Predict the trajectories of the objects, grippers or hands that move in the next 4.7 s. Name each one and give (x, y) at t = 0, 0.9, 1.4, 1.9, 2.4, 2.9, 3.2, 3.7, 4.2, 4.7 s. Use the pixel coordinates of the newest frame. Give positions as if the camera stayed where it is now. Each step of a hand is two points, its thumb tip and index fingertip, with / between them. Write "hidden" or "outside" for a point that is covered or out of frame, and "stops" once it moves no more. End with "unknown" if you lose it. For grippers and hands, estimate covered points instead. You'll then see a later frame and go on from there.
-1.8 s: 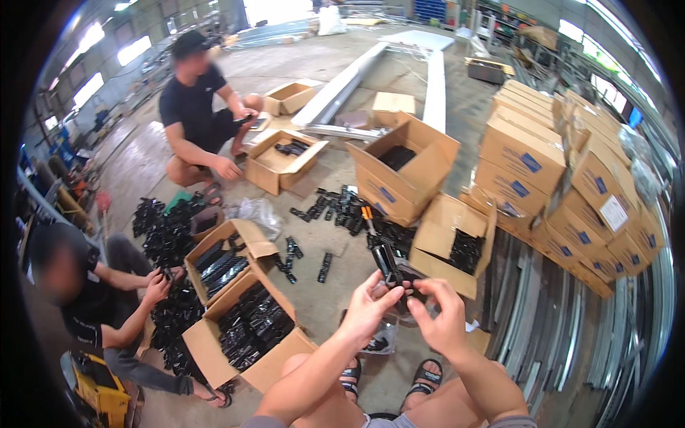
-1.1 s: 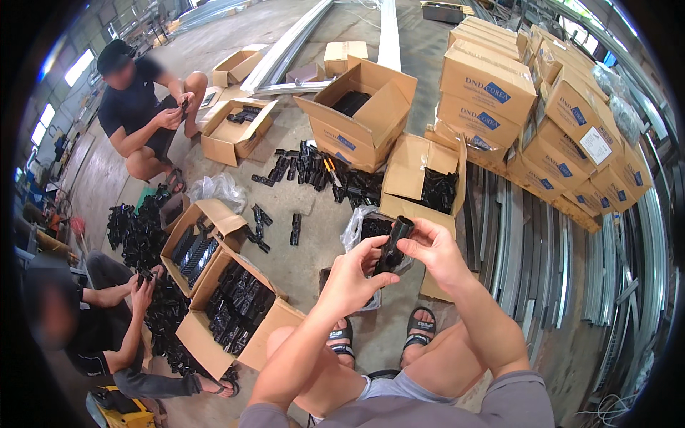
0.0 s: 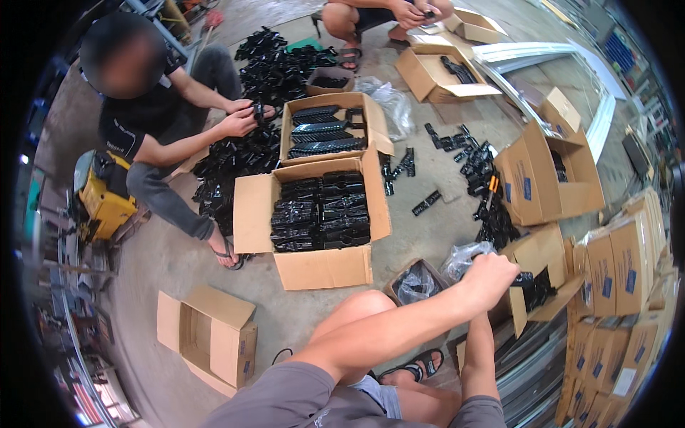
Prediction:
black metal pipe joint: (518, 279) (519, 281) (504, 304) (501, 317) (507, 306) (516, 306) (519, 312) (521, 314) (520, 315) (531, 270)
left hand: (500, 280)/(502, 276) (505, 278)/(507, 275) (485, 303)/(504, 295) (486, 314)/(506, 306) (485, 312)/(514, 296) (498, 324)/(520, 299) (499, 329)/(522, 302) (501, 331)/(527, 304) (499, 333)/(527, 306) (521, 294)/(529, 256)
right hand: (467, 290)/(468, 291) (506, 281)/(502, 281) (527, 315)/(534, 308) (506, 323)/(511, 320) (523, 312)/(532, 300) (531, 311)/(533, 296) (534, 316)/(537, 301) (536, 321)/(543, 301) (536, 318)/(542, 300) (492, 292)/(487, 291)

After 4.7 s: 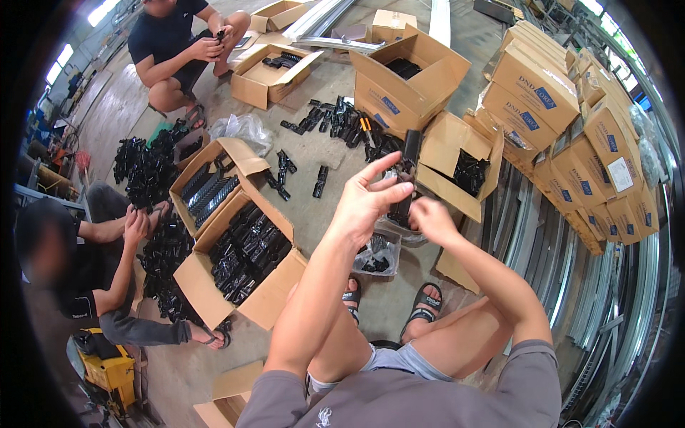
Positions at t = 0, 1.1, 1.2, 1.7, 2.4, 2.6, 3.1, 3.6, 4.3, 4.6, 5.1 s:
black metal pipe joint: (407, 166) (406, 162) (406, 162) (408, 159) (432, 184) (441, 194) (440, 199) (440, 198) (443, 206) (444, 201) (350, 188)
left hand: (411, 191)/(399, 157) (413, 179)/(398, 146) (413, 179)/(399, 146) (415, 178)/(400, 145) (431, 211)/(423, 174) (440, 217)/(431, 179) (442, 225)/(432, 184) (440, 224)/(432, 183) (441, 233)/(436, 190) (443, 228)/(437, 186) (353, 206)/(357, 166)
right hand: (415, 208)/(411, 211) (365, 255)/(365, 250) (365, 255)/(365, 250) (377, 240)/(368, 230) (462, 193)/(459, 182) (463, 199)/(460, 189) (460, 196)/(460, 190) (456, 200)/(462, 191) (465, 191)/(453, 217) (462, 197)/(457, 200) (492, 191)/(475, 211)

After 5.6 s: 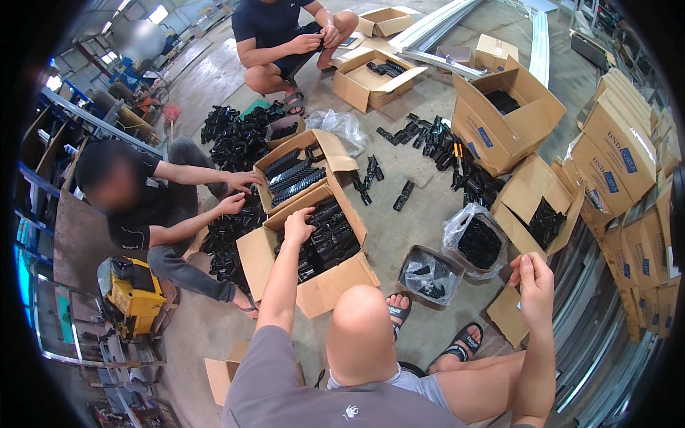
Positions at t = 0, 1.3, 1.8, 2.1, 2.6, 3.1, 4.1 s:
black metal pipe joint: (404, 195) (398, 197) (464, 208) (516, 219) (533, 242) (510, 251) (522, 257)
left hand: (313, 230)/(311, 207) (398, 212)/(389, 204) (466, 223)/(461, 211) (500, 246)/(506, 223) (517, 271)/(514, 242) (503, 278)/(511, 249) (505, 286)/(509, 258)
right hand: (524, 256)/(514, 268) (473, 257)/(477, 259) (468, 204)/(471, 201) (515, 226)/(513, 216) (534, 247)/(537, 232) (520, 254)/(517, 244) (538, 248)/(533, 241)

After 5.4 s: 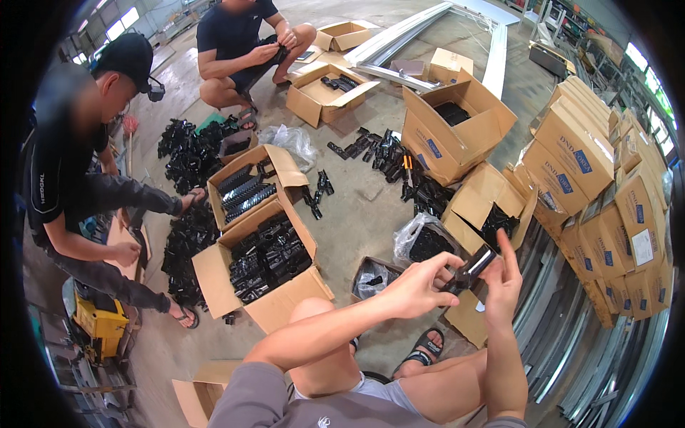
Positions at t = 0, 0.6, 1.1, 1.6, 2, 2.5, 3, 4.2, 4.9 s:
black metal pipe joint: (468, 272) (431, 209) (446, 207) (445, 214) (443, 223) (453, 265) (440, 271) (417, 229) (434, 198)
left hand: (452, 305)/(460, 267) (436, 240)/(423, 203) (443, 238)/(434, 199) (441, 242)/(434, 206) (436, 249)/(433, 212) (430, 277)/(447, 254) (420, 286)/(438, 259) (427, 244)/(420, 202) (444, 226)/(433, 186)
right hand: (482, 259)/(488, 235) (435, 261)/(437, 259) (448, 252)/(447, 252) (485, 230)/(469, 216) (483, 243)/(478, 233) (479, 254)/(481, 245) (454, 271)/(454, 264) (394, 292)/(395, 291) (393, 274)/(392, 262)

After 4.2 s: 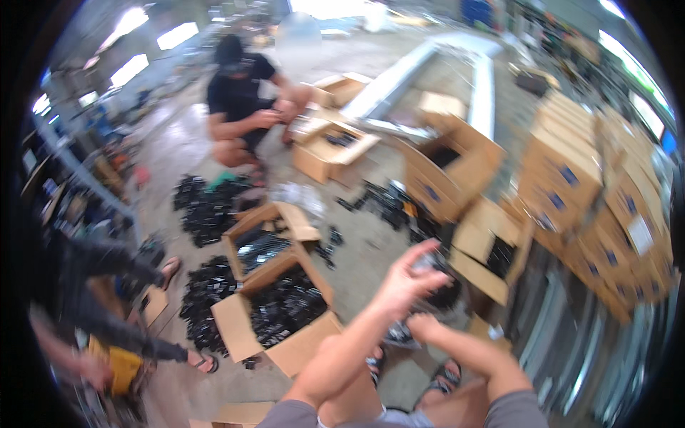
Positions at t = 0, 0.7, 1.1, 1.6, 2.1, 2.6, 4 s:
black metal pipe joint: (432, 267) (447, 240) (437, 250) (469, 273) (473, 280) (473, 280) (471, 286)
left hand: (442, 280)/(434, 244) (456, 263)/(445, 229) (450, 261)/(440, 230) (466, 298)/(461, 260) (469, 308)/(464, 267) (468, 308)/(464, 267) (466, 312)/(467, 274)
right hand: (414, 330)/(415, 329) (413, 314)/(411, 303) (442, 276)/(437, 264) (486, 278)/(487, 270) (488, 278)/(491, 271) (488, 280)/(490, 274) (485, 282)/(485, 291)

